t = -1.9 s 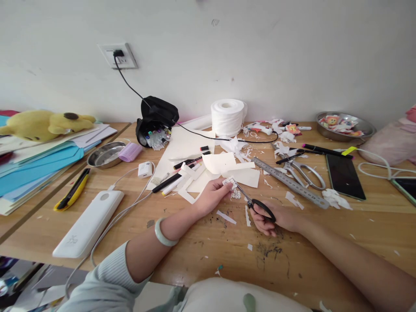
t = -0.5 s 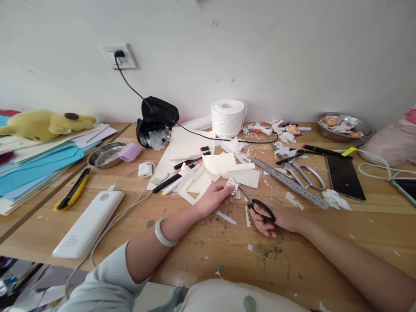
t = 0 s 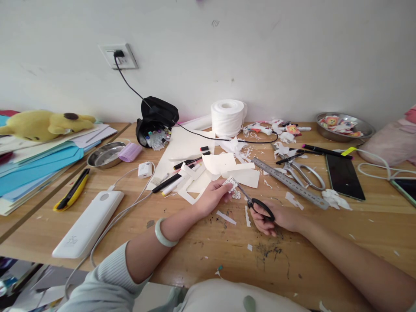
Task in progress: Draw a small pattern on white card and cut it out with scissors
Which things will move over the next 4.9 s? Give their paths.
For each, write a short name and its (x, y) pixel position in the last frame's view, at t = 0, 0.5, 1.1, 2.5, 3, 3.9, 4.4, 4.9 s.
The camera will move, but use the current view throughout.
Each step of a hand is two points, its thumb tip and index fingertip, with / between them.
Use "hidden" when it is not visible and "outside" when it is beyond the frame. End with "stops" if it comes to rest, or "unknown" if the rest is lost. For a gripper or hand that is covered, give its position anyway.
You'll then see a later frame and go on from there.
left hand: (236, 184)/(231, 194) (236, 187)/(230, 197) (232, 184)/(227, 195) (237, 186)/(233, 200) (238, 188)/(232, 202) (239, 187)/(237, 202) (236, 184)/(234, 197) (237, 185)/(230, 200)

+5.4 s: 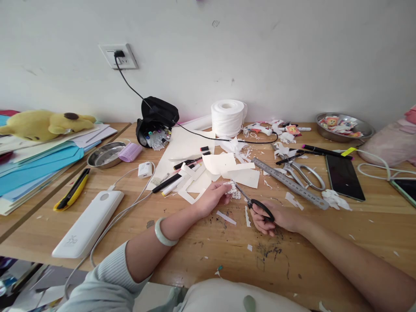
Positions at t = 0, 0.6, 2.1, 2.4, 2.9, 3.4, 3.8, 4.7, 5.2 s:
right hand: (250, 205)/(263, 219) (251, 209)/(263, 220) (248, 213)/(262, 222) (249, 210)/(262, 221) (249, 212)/(262, 221) (249, 213)/(262, 222) (251, 217)/(262, 223) (251, 207)/(262, 221) (250, 207)/(262, 221)

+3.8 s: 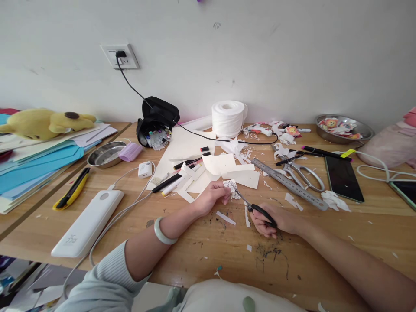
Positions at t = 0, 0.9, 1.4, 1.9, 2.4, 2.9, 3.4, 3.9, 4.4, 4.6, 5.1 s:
right hand: (251, 218)/(262, 223) (250, 208)/(262, 222) (250, 208)/(261, 222) (251, 209)/(262, 222) (251, 209)/(263, 223) (251, 209)/(263, 223) (250, 207)/(263, 222) stops

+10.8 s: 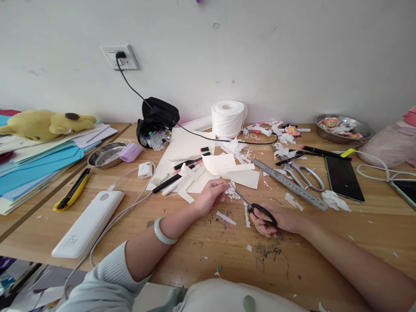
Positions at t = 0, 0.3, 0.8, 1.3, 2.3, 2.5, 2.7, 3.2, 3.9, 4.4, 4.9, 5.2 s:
left hand: (231, 185)/(224, 194) (230, 185)/(225, 193) (235, 189)/(226, 201) (235, 189)/(227, 201) (234, 188)/(226, 199) (235, 190)/(226, 200) (234, 189)/(225, 200) (232, 186)/(225, 195) (231, 187)/(225, 195) (235, 187)/(224, 195) (234, 186)/(226, 194) (238, 189)/(229, 201)

